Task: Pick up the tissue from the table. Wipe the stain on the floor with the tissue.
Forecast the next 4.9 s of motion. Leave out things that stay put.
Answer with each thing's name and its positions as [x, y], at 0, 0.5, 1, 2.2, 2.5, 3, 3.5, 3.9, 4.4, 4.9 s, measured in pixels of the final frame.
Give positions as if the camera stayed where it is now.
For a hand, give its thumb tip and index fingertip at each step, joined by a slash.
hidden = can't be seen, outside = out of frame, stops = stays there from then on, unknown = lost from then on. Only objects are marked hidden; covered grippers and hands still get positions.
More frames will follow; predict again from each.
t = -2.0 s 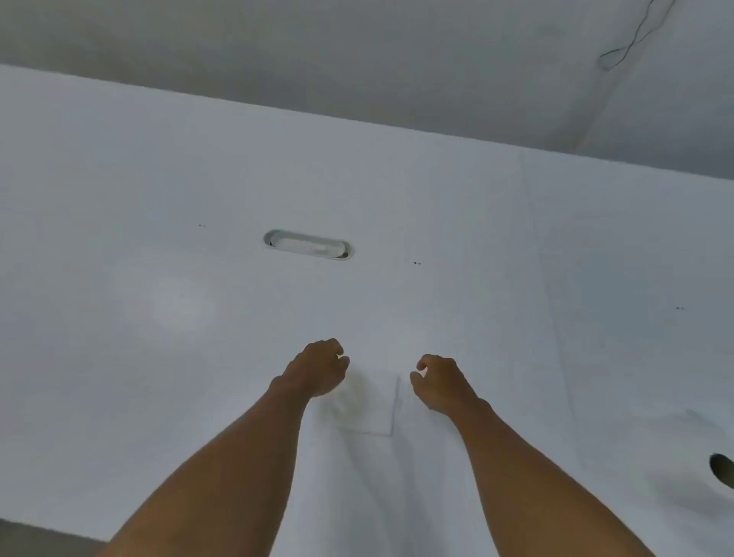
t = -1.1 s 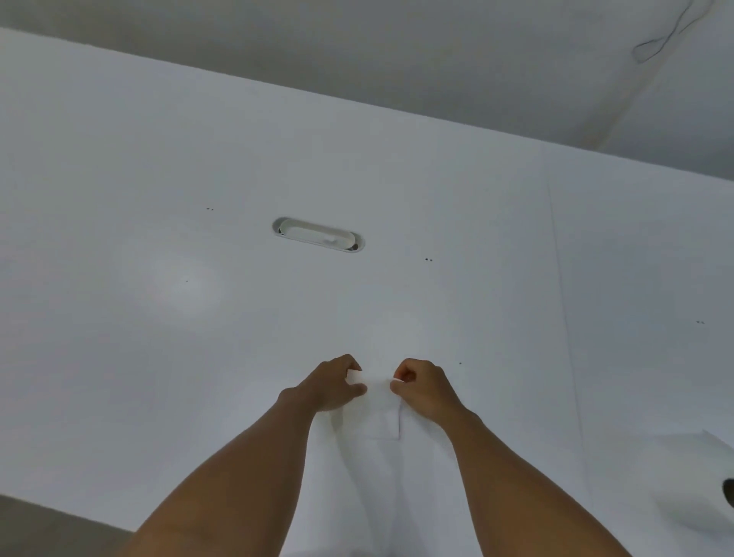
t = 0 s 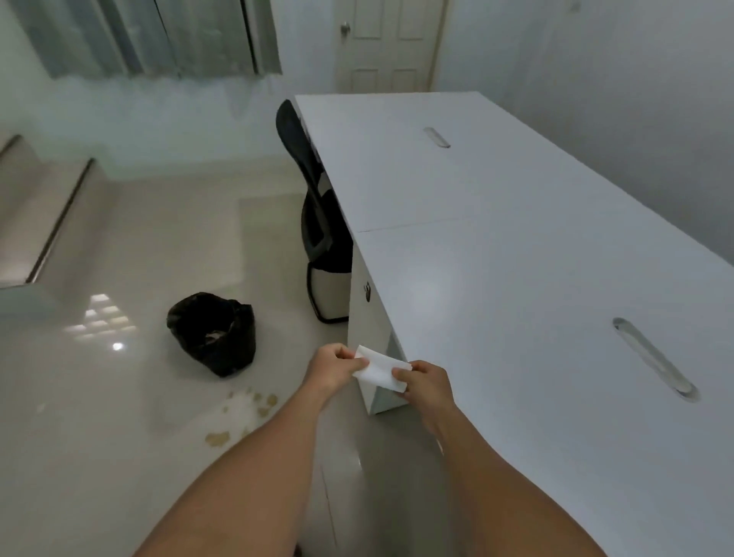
white paper tissue: [382, 370] [256, 360] [218, 336] [257, 393] [263, 393] [266, 395] [264, 396] [265, 396] [263, 398] [259, 399]
left hand: [366, 363]/[355, 365] [241, 352]/[240, 337] [208, 336]/[212, 329] [248, 398]/[249, 389] [254, 397]/[255, 388] [258, 398]/[257, 389] [250, 403]/[246, 390] [216, 434]/[198, 426] [231, 468]/[197, 460] [229, 472]/[197, 458]
right hand: [394, 377]/[396, 374] [265, 352]/[274, 333] [229, 335]/[224, 328] [262, 393]/[260, 386] [269, 393]/[268, 386] [264, 404]/[264, 393] [262, 408]/[262, 394] [259, 410]/[263, 394] [257, 409]/[261, 395] [263, 405]/[264, 402]

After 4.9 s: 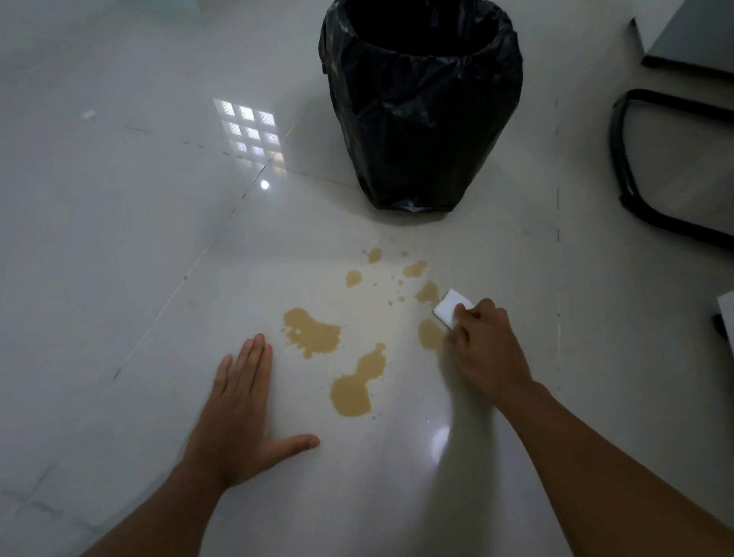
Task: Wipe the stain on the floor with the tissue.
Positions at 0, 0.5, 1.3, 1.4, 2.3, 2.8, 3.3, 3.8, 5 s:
white paper tissue: [454, 308] [454, 306] [397, 361] [452, 343] [395, 403] [353, 382] [213, 510] [232, 521] [351, 395]
left hand: [316, 443]/[265, 355] [315, 448]/[266, 362] [311, 445]/[266, 360] [312, 442]/[267, 359] [296, 465]/[265, 359] [253, 403]/[260, 360] [226, 399]/[230, 353] [224, 402]/[226, 356] [238, 415]/[231, 359]
right hand: [460, 328]/[461, 322] [464, 314]/[464, 324] [408, 367]/[403, 365] [464, 355]/[461, 355] [407, 413]/[408, 431] [363, 392]/[358, 388] [221, 521]/[215, 508] [250, 534]/[231, 518] [361, 409]/[347, 398]

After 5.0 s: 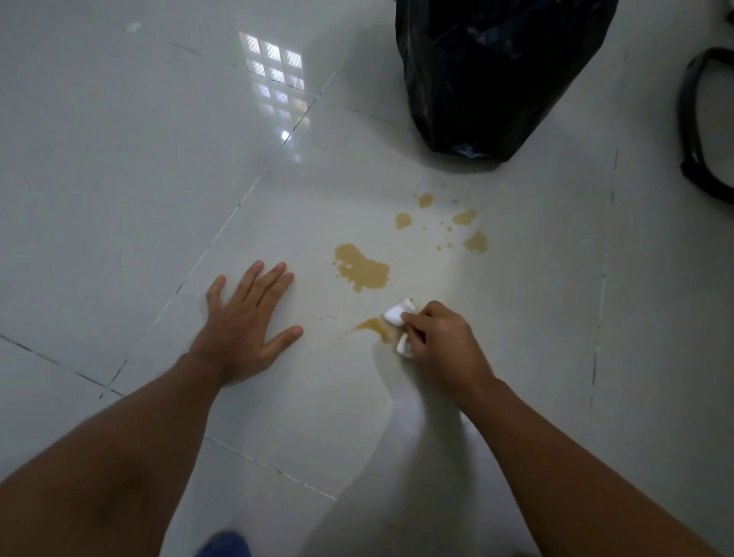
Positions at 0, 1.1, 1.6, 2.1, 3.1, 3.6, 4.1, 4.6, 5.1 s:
white paper tissue: [400, 320] [384, 309] [355, 306] [313, 321] [376, 340] [348, 366] [487, 364] [432, 322] [403, 274]
left hand: [295, 327]/[286, 277] [291, 317]/[286, 276] [264, 309]/[268, 269] [255, 308]/[263, 271] [257, 309]/[265, 273] [260, 308]/[266, 271] [271, 313]/[264, 273] [275, 313]/[268, 273] [346, 341]/[298, 263]
right hand: [409, 334]/[396, 323] [399, 302]/[386, 309] [362, 306]/[364, 311] [322, 326]/[323, 331] [380, 346]/[381, 350] [359, 379]/[354, 375] [492, 380]/[488, 380] [444, 333]/[440, 333] [416, 280]/[407, 275]

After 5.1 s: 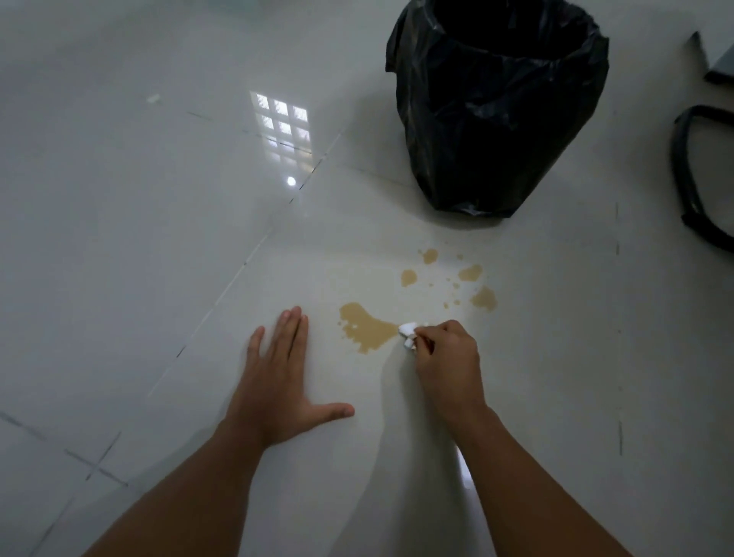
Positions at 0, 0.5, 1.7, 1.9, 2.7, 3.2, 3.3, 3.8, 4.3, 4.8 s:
white paper tissue: [409, 334] [376, 292] [346, 330] [338, 330] [375, 318] [388, 328] [381, 333] [376, 308] [365, 332] [384, 312]
left hand: [352, 410]/[302, 323] [344, 384]/[294, 322] [345, 388]/[296, 326] stops
right hand: [423, 341]/[414, 335] [387, 298]/[376, 297] [365, 327]/[344, 331] [355, 329]/[333, 334] [387, 319]/[370, 320] [404, 339]/[392, 325] [398, 344]/[388, 333] [385, 305]/[381, 305] [369, 326]/[370, 330] [394, 310]/[386, 310]

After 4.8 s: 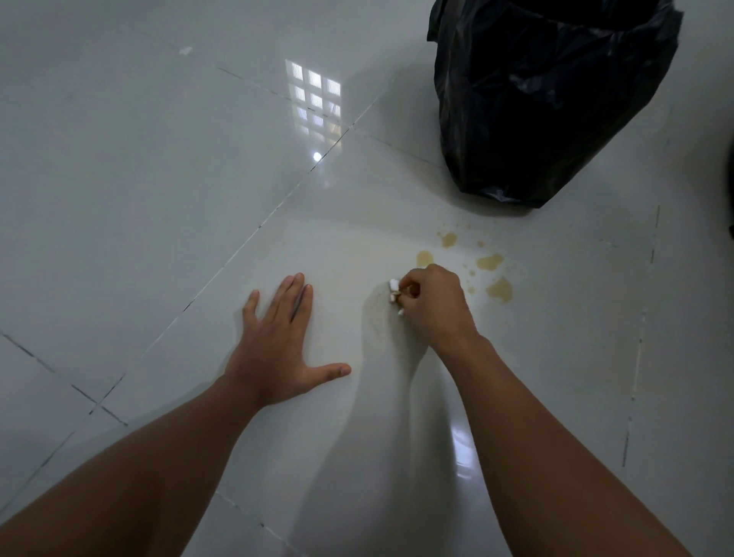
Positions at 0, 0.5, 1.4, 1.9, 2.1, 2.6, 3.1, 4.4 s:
white paper tissue: [396, 293] [391, 287] [406, 312] [442, 321] [372, 322] [359, 308] [393, 313] [525, 281]
left hand: [348, 365]/[306, 292] [347, 363]/[306, 293] [339, 348]/[306, 296] [349, 374]/[304, 297] [350, 373]/[305, 295] [348, 371]/[304, 294] [346, 368]/[302, 295] [396, 321]/[360, 273]
right hand: [406, 292]/[398, 291] [396, 283]/[392, 288] [415, 314]/[407, 307] [447, 330]/[440, 322] [380, 323]/[372, 318] [371, 305]/[363, 302] [404, 317]/[395, 320] [531, 279]/[523, 289]

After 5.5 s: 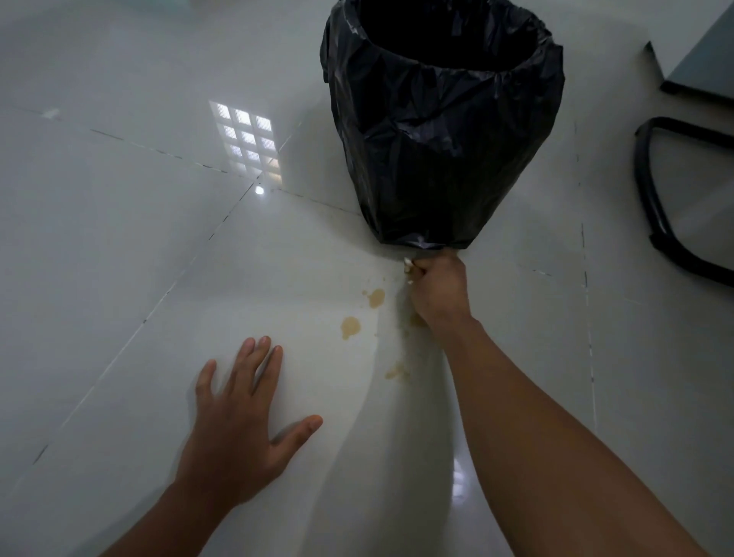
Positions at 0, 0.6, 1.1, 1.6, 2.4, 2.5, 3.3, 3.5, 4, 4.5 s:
white paper tissue: [409, 269] [367, 274] [388, 286] [378, 301] [435, 311] [417, 315] [458, 331] [488, 333] [462, 323] [365, 333]
right hand: [421, 273]/[419, 270] [383, 279]/[372, 277] [397, 286]/[389, 285] [388, 299]/[378, 295] [444, 310]/[443, 309] [431, 315]/[428, 316] [467, 332]/[464, 338] [500, 335]/[495, 343] [473, 326]/[476, 343] [378, 334]/[371, 341]

